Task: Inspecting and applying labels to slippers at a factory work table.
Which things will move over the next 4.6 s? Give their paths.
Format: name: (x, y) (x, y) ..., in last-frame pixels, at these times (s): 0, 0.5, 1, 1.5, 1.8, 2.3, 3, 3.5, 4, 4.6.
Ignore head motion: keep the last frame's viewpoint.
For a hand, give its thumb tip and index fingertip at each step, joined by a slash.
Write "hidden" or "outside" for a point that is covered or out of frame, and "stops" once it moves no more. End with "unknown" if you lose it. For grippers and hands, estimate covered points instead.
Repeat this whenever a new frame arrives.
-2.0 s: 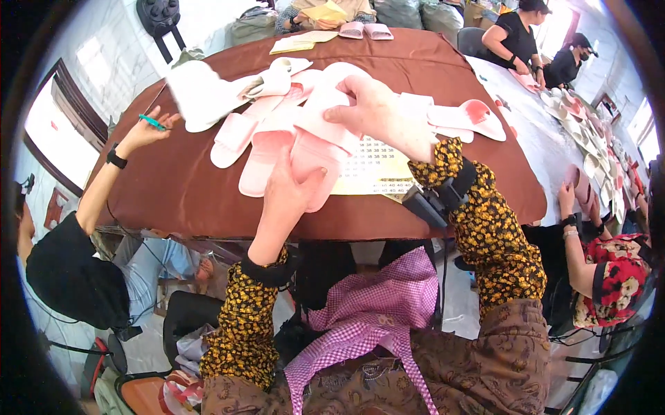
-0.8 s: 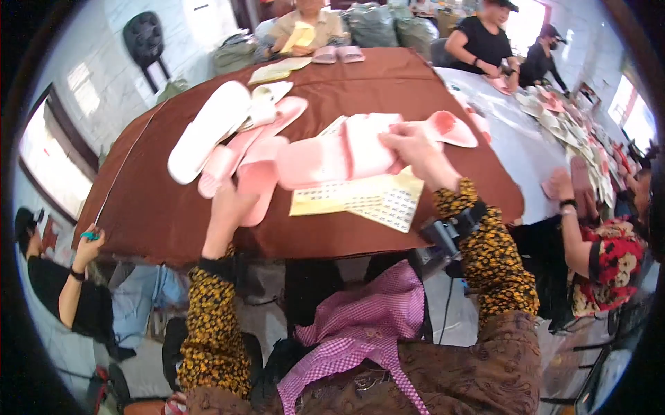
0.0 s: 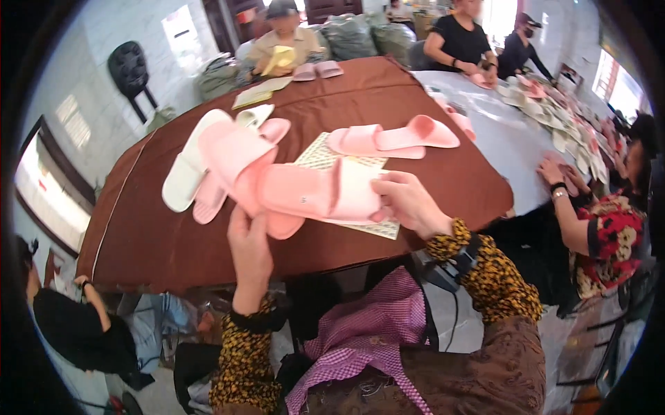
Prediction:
pink slipper: (324, 191) (325, 189) (397, 111) (405, 87) (397, 106) (376, 104) (364, 123) (368, 121) (360, 125) (357, 121)
pink slipper: (241, 166) (275, 151) (364, 86) (382, 71) (374, 100) (340, 93) (320, 125) (327, 127) (322, 128) (319, 128)
yellow sheet of number stickers: (317, 153) (317, 153) (317, 153) (321, 138) (323, 139) (324, 149) (317, 163) (315, 164) (308, 154) (308, 154)
left hand: (262, 211)/(261, 196) (324, 215)/(313, 197) (323, 193)/(324, 169) (306, 156)/(286, 144) (306, 153)/(286, 136) (309, 166)/(299, 146) (300, 186)/(302, 165) (301, 187)/(303, 170) (310, 188)/(307, 169) (328, 173)/(330, 172)
right hand: (372, 183)/(366, 187) (366, 193)/(357, 202) (424, 110)/(417, 115) (426, 86)/(421, 89) (413, 98)/(408, 104) (401, 94)/(392, 100) (382, 114)/(381, 119) (387, 112)/(384, 115) (384, 111)/(382, 111) (435, 126)/(438, 113)

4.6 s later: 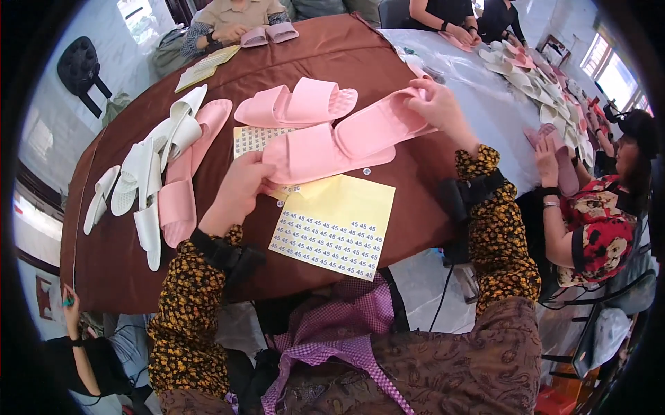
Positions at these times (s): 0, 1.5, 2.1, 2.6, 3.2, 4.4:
nested pair of pink slippers: (343, 140) (297, 150) (303, 148) (294, 160) stops
yellow sheet of size 45 stickers: (334, 224) (334, 224) (303, 212) (302, 208) (296, 213) (272, 206)
white slipper: (149, 202) (149, 202) (149, 202) (149, 202) (135, 190) (348, 142)
white slipper: (129, 178) (129, 178) (129, 178) (129, 178) (129, 178) (253, 231)
left hand: (275, 168)/(279, 164) (263, 168)/(270, 162) (258, 165)/(263, 157) (212, 177)/(204, 164) (142, 233)/(124, 213) (213, 238)/(225, 229)
right hand: (408, 101)/(413, 83) (344, 144)/(351, 108) (328, 216)/(312, 189) (331, 187)/(324, 177) (316, 197)/(312, 189) (415, 89)/(396, 83)

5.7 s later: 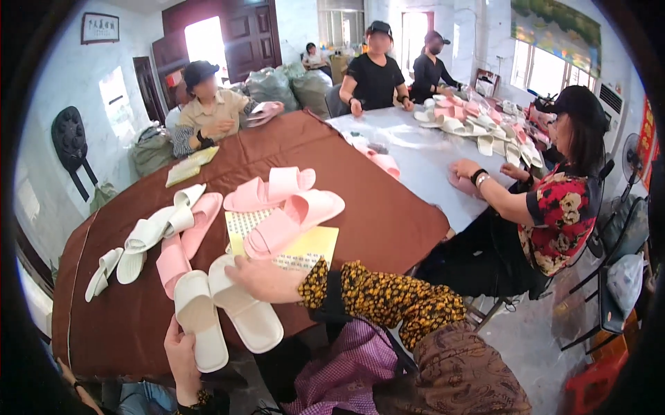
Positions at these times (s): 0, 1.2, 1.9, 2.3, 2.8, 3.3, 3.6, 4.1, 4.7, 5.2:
yellow sheet of size 45 stickers: (306, 252) (295, 268) (293, 266) (288, 269) stops
white slipper: (246, 304) (238, 281) stops
white slipper: (201, 320) (201, 302) stops
left hand: (193, 335)/(184, 307) (237, 319)/(229, 301) (319, 305)/(313, 283) (323, 303)/(317, 282) (323, 302)/(317, 281) (323, 302)/(317, 281) (323, 302)/(317, 282) (324, 301)/(317, 281) (303, 306)/(292, 286) (249, 310)/(243, 300)
right hand: (251, 281)/(237, 269) (290, 240)/(285, 244) (323, 246)/(317, 248) (318, 252)/(315, 250) (319, 250)/(314, 248) (318, 251)/(313, 248) (319, 253)/(314, 249) (318, 252)/(314, 249) (301, 245)/(291, 245) (252, 274)/(253, 276)

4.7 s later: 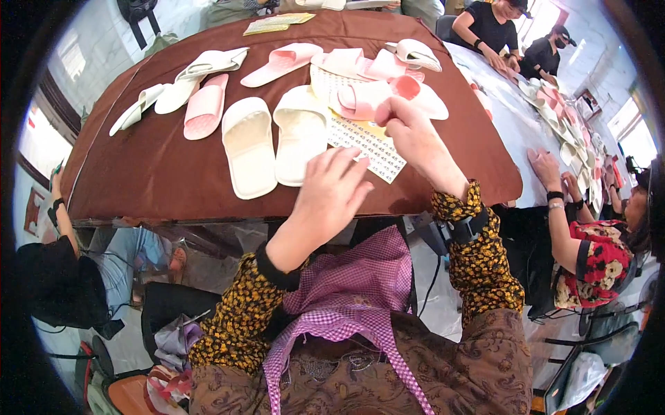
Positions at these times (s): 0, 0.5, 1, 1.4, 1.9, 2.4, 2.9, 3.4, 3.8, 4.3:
white slipper: (301, 135) (301, 135) (301, 135) (301, 135) (301, 135) (303, 137) (298, 177) (291, 183) (329, 154) (292, 170)
white slipper: (249, 147) (249, 147) (249, 147) (249, 147) (249, 147) (250, 148) (240, 159) (220, 172) (209, 159) (208, 116)
left hand: (365, 188)/(364, 162) (300, 171)/(298, 158) (302, 172)/(303, 156) (301, 172)/(301, 156) (301, 171)/(301, 156) (235, 168)/(217, 158) (240, 194)/(247, 187) (231, 220)/(231, 203) (244, 210)/(234, 192) (270, 197)/(251, 180)
right hand: (392, 124)/(381, 120) (318, 135)/(318, 138) (320, 137)/(317, 136) (332, 153)/(325, 147) (342, 159)/(330, 152) (314, 116)/(310, 100) (306, 147)/(292, 128) (306, 165)/(305, 128) (375, 116)/(372, 122) (344, 175)/(342, 183)

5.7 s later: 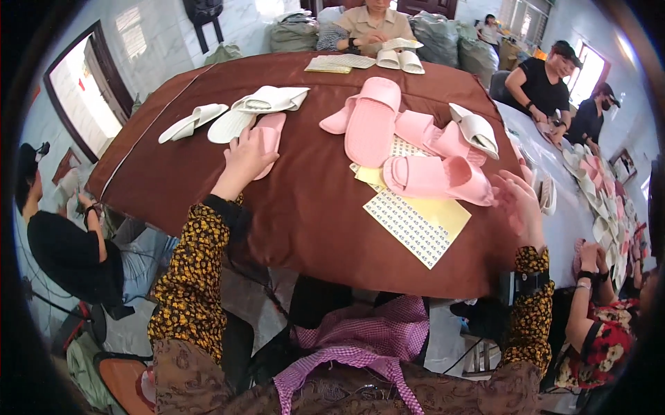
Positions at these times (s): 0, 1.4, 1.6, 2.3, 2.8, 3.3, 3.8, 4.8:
pink slipper: (266, 140) (306, 180) (306, 180) (306, 180) (296, 180) (329, 193) (350, 191) (350, 191)
pink slipper: (337, 118) (345, 119) (347, 120) (283, 102) (224, 208) (288, 222) (296, 212) (291, 207)
left hand: (273, 157)/(257, 130) (339, 130)/(323, 122) (346, 139)/(327, 119) (272, 127)/(275, 128) (223, 239)/(225, 233) (281, 253)/(285, 246) (304, 245)/(300, 219) (392, 262)/(400, 233)
right hand: (510, 179)/(501, 173) (374, 141)/(369, 139) (372, 150)/(366, 148) (361, 171)/(356, 165) (309, 184)/(312, 178) (331, 201)/(333, 189) (420, 196)/(408, 190) (449, 232)/(444, 225)

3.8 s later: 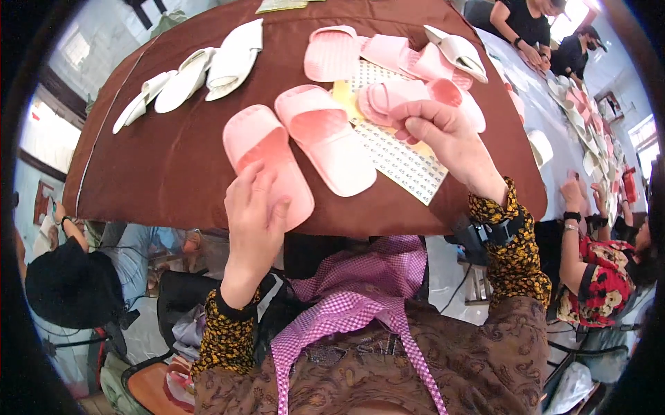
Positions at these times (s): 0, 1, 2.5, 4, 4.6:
left hand: (283, 200)/(272, 172) (384, 202)/(388, 169) (386, 202)/(385, 170) (380, 198)/(379, 166) (348, 186)/(346, 165)
right hand: (407, 125)/(392, 119) (441, 162)/(435, 155) (439, 165)/(436, 158) (461, 157)/(452, 151) (357, 135)/(352, 132)

